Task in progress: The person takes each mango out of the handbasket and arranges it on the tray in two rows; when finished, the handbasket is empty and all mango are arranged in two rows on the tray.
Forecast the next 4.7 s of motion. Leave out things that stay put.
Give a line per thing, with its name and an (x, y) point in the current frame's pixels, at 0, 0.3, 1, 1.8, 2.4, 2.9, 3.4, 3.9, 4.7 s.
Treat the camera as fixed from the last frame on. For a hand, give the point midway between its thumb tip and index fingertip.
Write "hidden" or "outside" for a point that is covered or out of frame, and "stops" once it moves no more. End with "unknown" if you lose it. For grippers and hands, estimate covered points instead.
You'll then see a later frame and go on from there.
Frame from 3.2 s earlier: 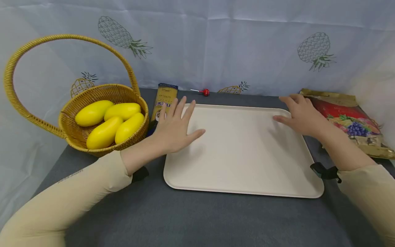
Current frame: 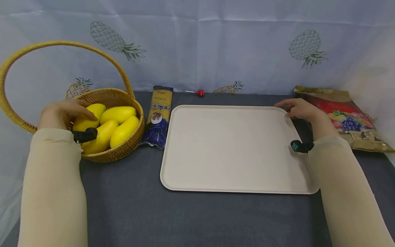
yellow mango: hidden hidden (100, 99) (179, 96) (219, 109) (237, 112) (244, 116) stops

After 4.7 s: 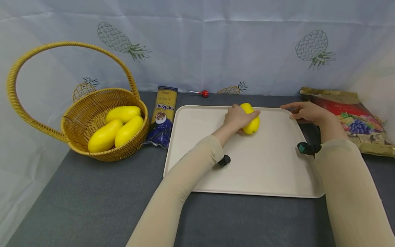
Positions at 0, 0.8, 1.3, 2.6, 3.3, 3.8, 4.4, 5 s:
left hand: (249, 110) (243, 101) (233, 95) (165, 71) (138, 82) (124, 83) (117, 90) (121, 103)

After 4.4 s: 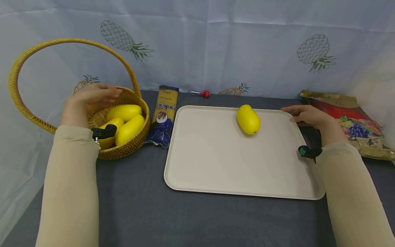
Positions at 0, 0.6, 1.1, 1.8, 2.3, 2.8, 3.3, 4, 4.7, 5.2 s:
yellow mango: (125, 113) (125, 113) (127, 112) (123, 108) (128, 99) (152, 97) (181, 104) (210, 104) (221, 112) (224, 116)
left hand: (119, 89) (122, 101) (119, 109) (117, 103) (122, 94) (147, 94) (178, 98) (204, 97) (217, 104) (221, 109)

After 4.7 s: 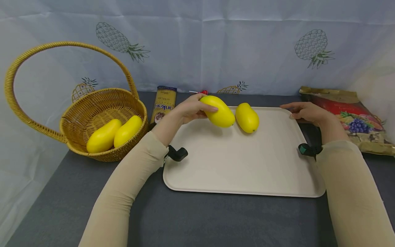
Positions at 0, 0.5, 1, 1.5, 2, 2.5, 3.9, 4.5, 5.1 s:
yellow mango: (218, 111) (221, 115) (225, 118) stops
left hand: (215, 103) (219, 108) (222, 107) (223, 108) (222, 108) (221, 107) (207, 82) (177, 72) (142, 71)

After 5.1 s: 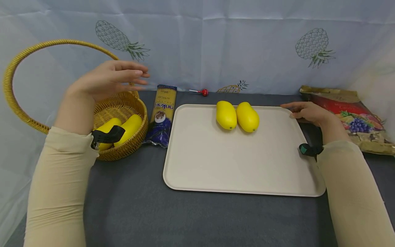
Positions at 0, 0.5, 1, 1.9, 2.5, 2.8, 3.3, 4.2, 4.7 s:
yellow mango: (107, 132) (107, 132) (107, 132) (107, 132) (99, 133) (99, 133) (105, 123) (115, 104) (149, 100)
left hand: (142, 70) (125, 78) (120, 92) (116, 117) (108, 121) (107, 128) unknown

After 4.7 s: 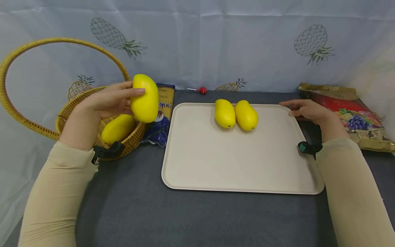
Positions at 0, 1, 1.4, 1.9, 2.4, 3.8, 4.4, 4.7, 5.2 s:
yellow mango: (145, 99) (219, 130) (237, 142) (248, 151) (257, 156) stops
left hand: (144, 86) (221, 120) (240, 133) (250, 145) (261, 150) (258, 149) (252, 147) (247, 143) (248, 123)

